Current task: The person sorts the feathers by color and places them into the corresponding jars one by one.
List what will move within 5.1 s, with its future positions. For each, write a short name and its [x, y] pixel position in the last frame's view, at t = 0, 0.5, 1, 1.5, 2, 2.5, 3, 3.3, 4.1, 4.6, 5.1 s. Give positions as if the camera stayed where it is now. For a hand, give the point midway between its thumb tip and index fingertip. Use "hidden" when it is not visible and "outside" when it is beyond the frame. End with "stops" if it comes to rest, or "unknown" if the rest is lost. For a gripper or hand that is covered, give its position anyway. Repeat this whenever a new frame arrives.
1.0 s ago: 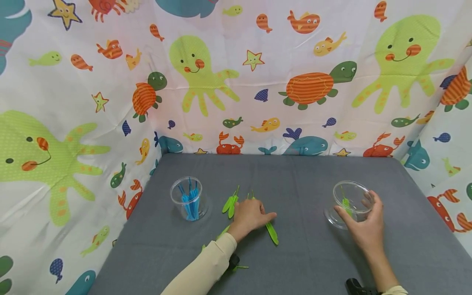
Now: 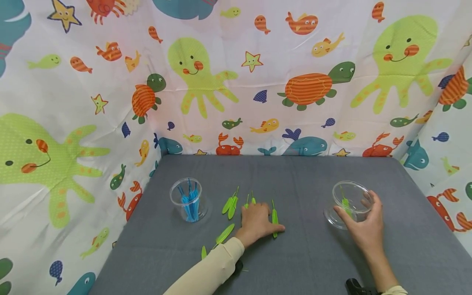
green feather: [275, 220] [283, 221] [283, 210] [286, 199] [294, 192] [302, 189] [314, 183] [327, 179] [341, 179] [344, 182] [349, 187]
left hand: [278, 220] [279, 226] [280, 213] [285, 204] [294, 196] [304, 191] [316, 187] [329, 182] [343, 182] [346, 185] [350, 190]

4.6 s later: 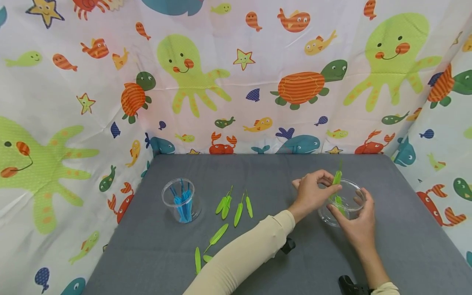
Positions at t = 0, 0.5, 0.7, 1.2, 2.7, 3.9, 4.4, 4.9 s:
clear plastic jar: [342, 203] [343, 205] [343, 204] [342, 203] [319, 209] stops
green feather: [337, 180] [342, 185] [340, 188] [337, 204] hidden hidden hidden hidden
green feather: [238, 212] [238, 212] [238, 212] [238, 212] [238, 212] [249, 196] [267, 185] [296, 180]
left hand: [339, 183] [342, 188] [342, 188] [333, 179] [251, 192] [252, 193] [269, 181] [297, 176]
right hand: [345, 196] [346, 196] [346, 196] [346, 197] [323, 202] stops

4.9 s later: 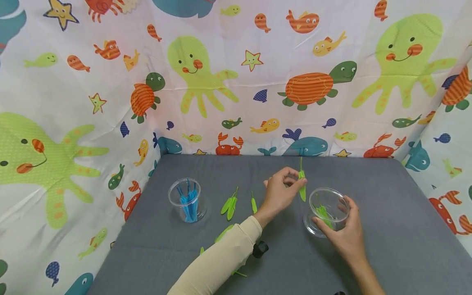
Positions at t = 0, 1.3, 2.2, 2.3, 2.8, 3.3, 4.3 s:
green feather: [302, 183] [320, 194] [322, 213] hidden hidden hidden hidden
left hand: [304, 178] [323, 191] [307, 187] [301, 187] [275, 189] [264, 189] [258, 203]

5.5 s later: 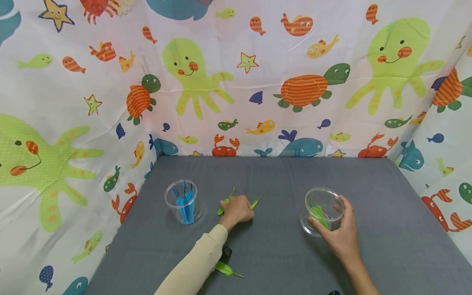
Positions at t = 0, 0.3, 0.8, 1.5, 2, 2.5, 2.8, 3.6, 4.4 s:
green feather: [254, 205] [259, 198] [269, 190] [289, 183] [310, 185] [315, 192] [318, 213] hidden hidden
left hand: [247, 211] [257, 203] [271, 191] [292, 186] [313, 190] [317, 194] [318, 194] [304, 190] [270, 189]

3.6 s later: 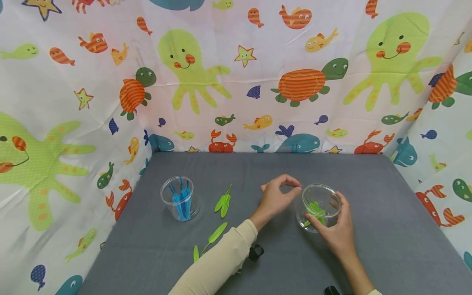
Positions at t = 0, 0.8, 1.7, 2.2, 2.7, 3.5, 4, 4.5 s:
small bunch of green feathers: [221, 202] [221, 202] [226, 199] [231, 199] [230, 193] [248, 182] [261, 178] [275, 175]
left hand: [301, 186] [268, 185] [228, 201] [226, 204] [226, 198] [250, 185] [263, 182] [277, 178]

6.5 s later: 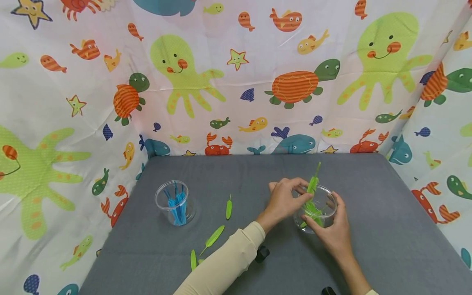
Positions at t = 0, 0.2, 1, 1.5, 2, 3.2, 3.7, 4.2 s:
small bunch of green feathers: [312, 185] [315, 194] [312, 212] hidden hidden hidden hidden hidden
left hand: [313, 191] [313, 192] [300, 187] [283, 186] [260, 189] [233, 200] [234, 205] [235, 206]

